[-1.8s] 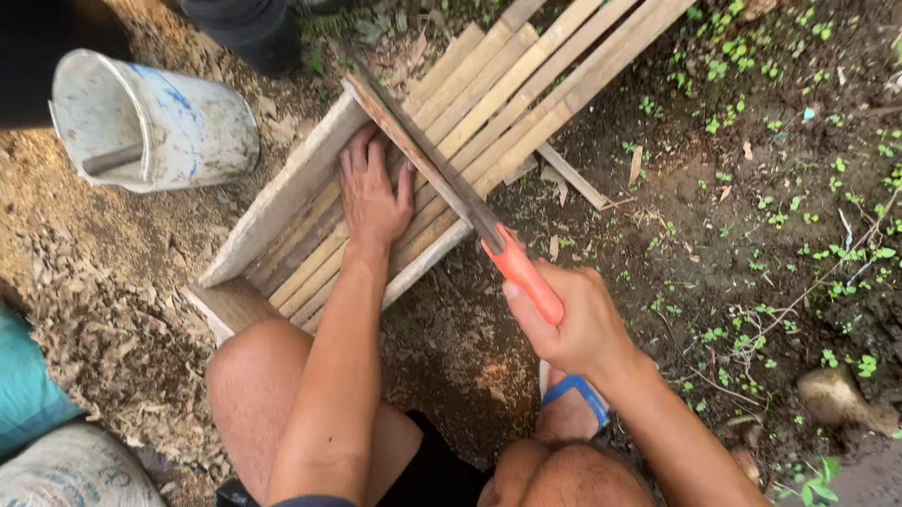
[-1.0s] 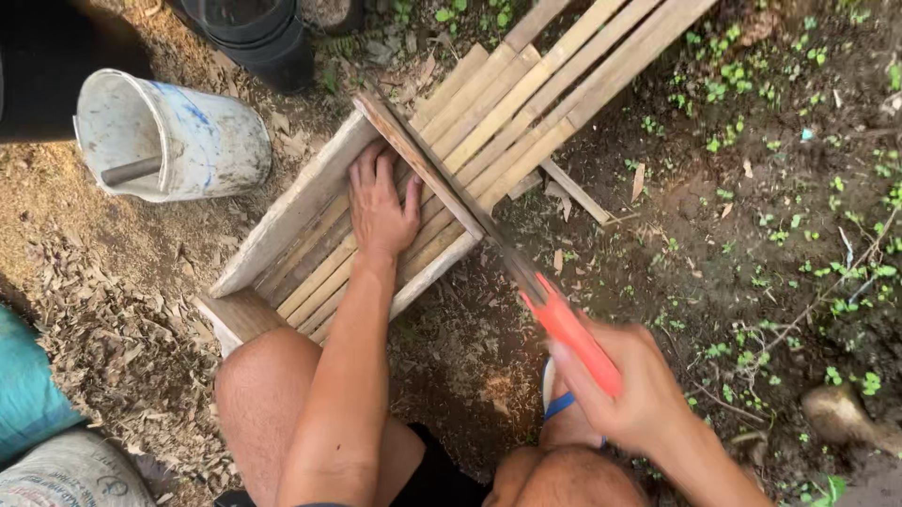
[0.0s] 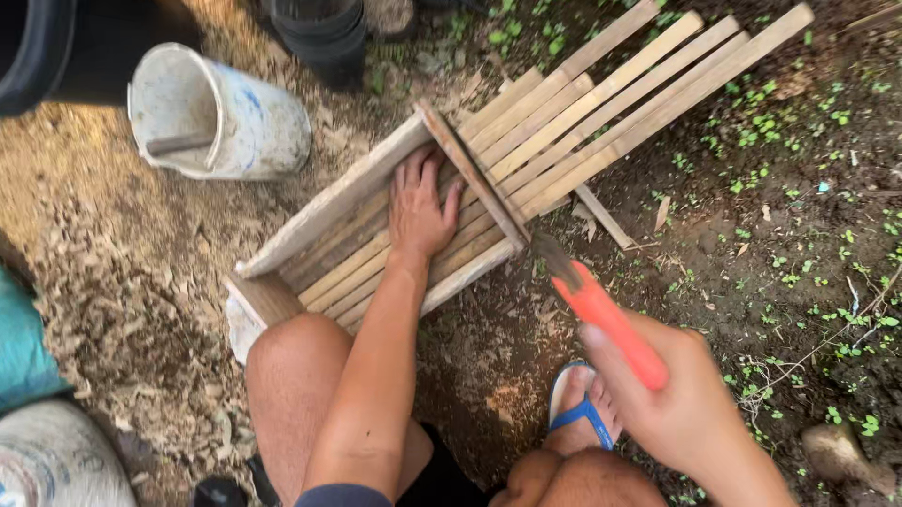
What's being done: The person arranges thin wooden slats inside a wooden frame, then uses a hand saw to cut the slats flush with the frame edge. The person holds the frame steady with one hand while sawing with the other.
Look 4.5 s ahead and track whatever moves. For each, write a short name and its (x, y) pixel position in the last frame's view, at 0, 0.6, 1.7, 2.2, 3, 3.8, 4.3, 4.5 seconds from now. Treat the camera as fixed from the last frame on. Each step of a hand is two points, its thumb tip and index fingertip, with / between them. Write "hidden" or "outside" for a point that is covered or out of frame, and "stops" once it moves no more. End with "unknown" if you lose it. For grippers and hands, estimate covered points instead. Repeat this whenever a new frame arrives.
hand saw with orange handle: (561, 265) (513, 245) (555, 291) (517, 254) (537, 267) (562, 275) (604, 324) (528, 250)
left hand: (459, 182)/(439, 152) (454, 186)/(434, 153) (444, 187)/(425, 157) (439, 187)/(421, 157) (440, 182)/(419, 154) (430, 144)/(414, 132) (445, 135)/(421, 135) (432, 137)/(412, 134)
right hand: (567, 319)/(562, 329) (532, 323)/(538, 325) (558, 358)/(557, 346) (542, 343)/(553, 350) (567, 343)/(577, 344) (594, 376)/(594, 341) (638, 386)/(622, 361) (580, 341)/(579, 336)

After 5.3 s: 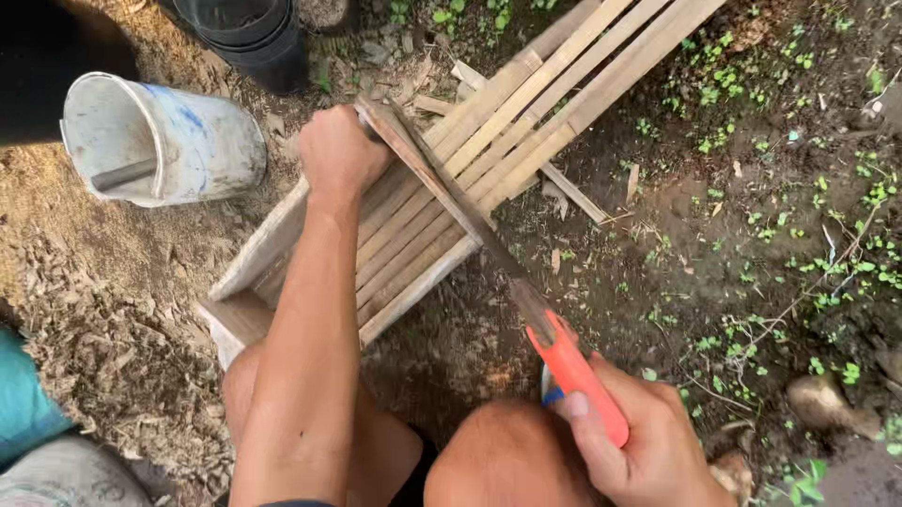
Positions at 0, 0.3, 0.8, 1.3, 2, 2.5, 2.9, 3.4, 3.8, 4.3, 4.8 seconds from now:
hand saw with orange handle: (527, 301) (517, 292) (480, 245) (531, 308) (527, 304) (493, 248) (514, 279) (518, 295) (499, 257) (545, 295) (531, 250)
left hand: (385, 135)/(356, 136) (381, 136)/(353, 138) (392, 131)/(359, 141) (386, 123)/(354, 133) (385, 125)/(357, 134) (395, 124)/(358, 135) (395, 131)/(361, 141) (383, 127)/(354, 132) (389, 125)/(351, 133) (394, 129)/(370, 128) (394, 131)/(383, 125)
right hand: (551, 378)/(545, 357) (539, 374)/(536, 365) (533, 344)/(541, 348) (556, 389)/(551, 376) (555, 368)/(549, 356) (552, 347)/(557, 346) (561, 364)/(554, 348) (557, 371)/(549, 364) (549, 344)/(555, 345) (582, 358)/(574, 362) (594, 334)/(601, 349)

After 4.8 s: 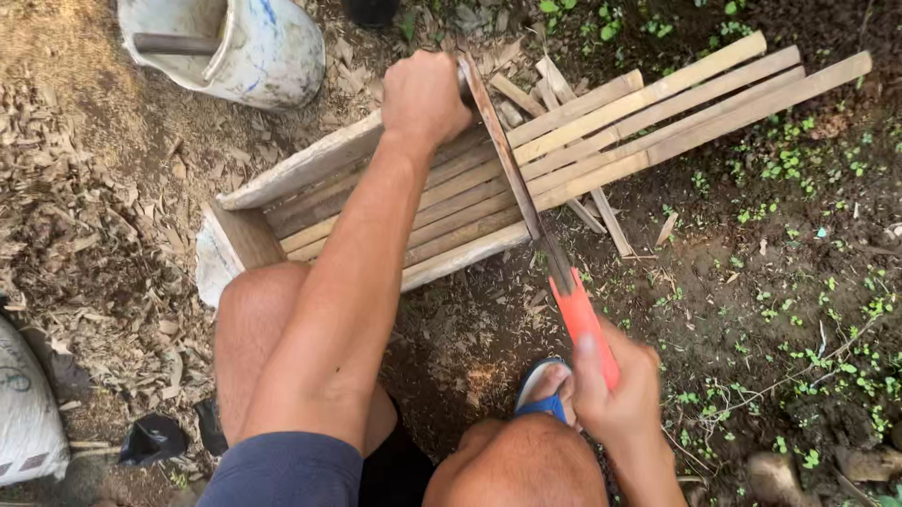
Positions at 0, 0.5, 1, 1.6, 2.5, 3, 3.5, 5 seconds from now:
hand saw with orange handle: (555, 262) (571, 318) (525, 250) (547, 295) (558, 323) (534, 282) (558, 322) (552, 312)
left hand: (451, 104)/(442, 94) (452, 92)/(425, 88) (439, 94)/(406, 88) (442, 90)/(413, 84) (457, 94)/(411, 89) (449, 92)/(415, 88) stops
right hand: (596, 360)/(594, 377) (592, 394)/(578, 367) (531, 377)/(535, 374) (568, 391)/(558, 394) (580, 412)/(569, 401) (563, 387)/(557, 380) (575, 400)/(565, 396) (576, 405)/(570, 389)

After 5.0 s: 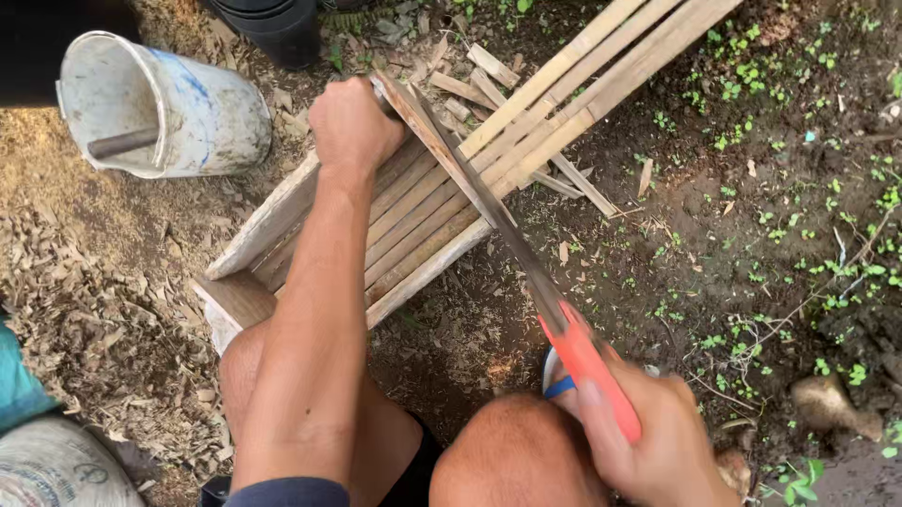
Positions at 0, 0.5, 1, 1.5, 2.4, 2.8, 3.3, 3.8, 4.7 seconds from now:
hand saw with orange handle: (544, 293) (534, 295) (553, 308) (527, 269) (559, 302) (520, 255) (577, 313) (535, 262) (561, 318)
left hand: (396, 105)/(370, 111) (398, 99)/(365, 90) (397, 107)/(360, 110) (397, 100)/(361, 108) (403, 101)/(358, 108) (395, 106)/(357, 113) (400, 102)/(356, 109) (404, 103)/(368, 108) (395, 108)/(358, 107)
right hand: (587, 379)/(581, 363) (593, 361)/(587, 357) (591, 392)/(589, 383) (575, 354)/(577, 364) (600, 366)/(593, 349) (581, 358)/(582, 356) (602, 369)/(596, 364) (593, 355)/(585, 348) (586, 391)/(571, 385)

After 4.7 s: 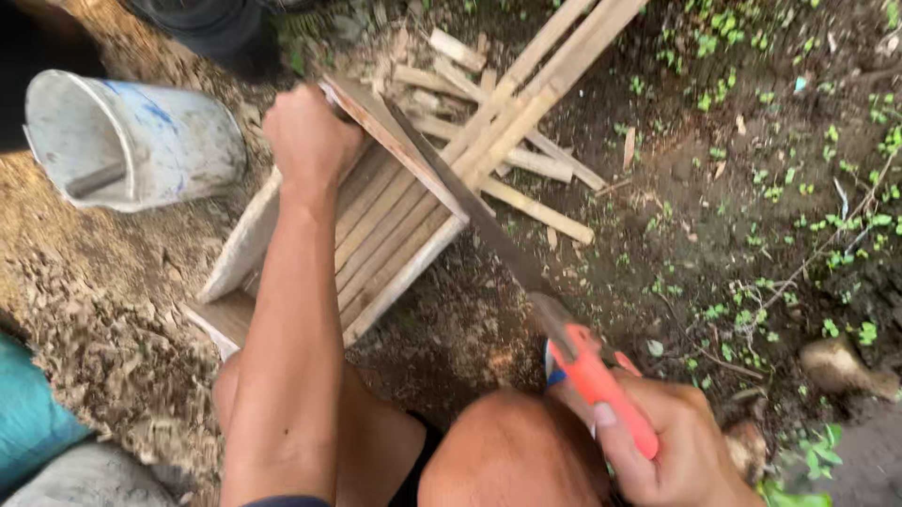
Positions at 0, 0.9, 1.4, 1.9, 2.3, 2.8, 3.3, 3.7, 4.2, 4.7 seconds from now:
hand saw with orange handle: (545, 307) (516, 277) (534, 289) (521, 263) (567, 293) (531, 270) (563, 300) (581, 323) (537, 274) (580, 322)
left hand: (365, 108)/(328, 111) (356, 94)/(323, 103) (357, 104)/(331, 114) (371, 106)/(331, 113) (368, 110)/(348, 112) (369, 99)/(333, 112) stops
right hand: (574, 380)/(562, 374) (567, 363)/(561, 355) (595, 386)/(589, 374) (577, 347)/(587, 349) (601, 351)/(591, 350) (589, 358)/(584, 351) (607, 374)/(594, 358) (618, 395)/(600, 362) (597, 385)/(595, 363) (624, 397)/(608, 366)

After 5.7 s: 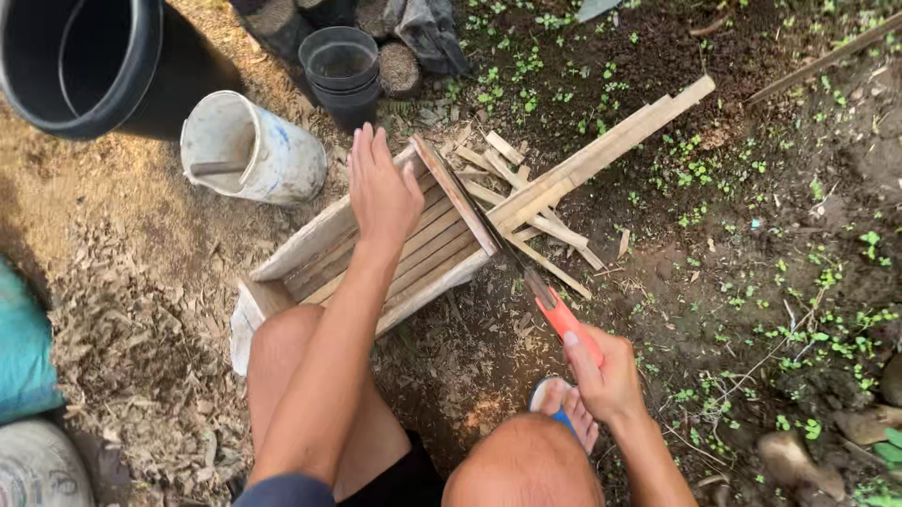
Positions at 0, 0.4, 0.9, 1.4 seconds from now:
left hand: (421, 172)/(386, 133) (476, 279)/(456, 228) (470, 281)/(470, 248) (450, 231)/(433, 210)
right hand: (571, 336)/(567, 350) (556, 350)/(565, 338) (564, 346)/(567, 331) (552, 335)/(557, 327)

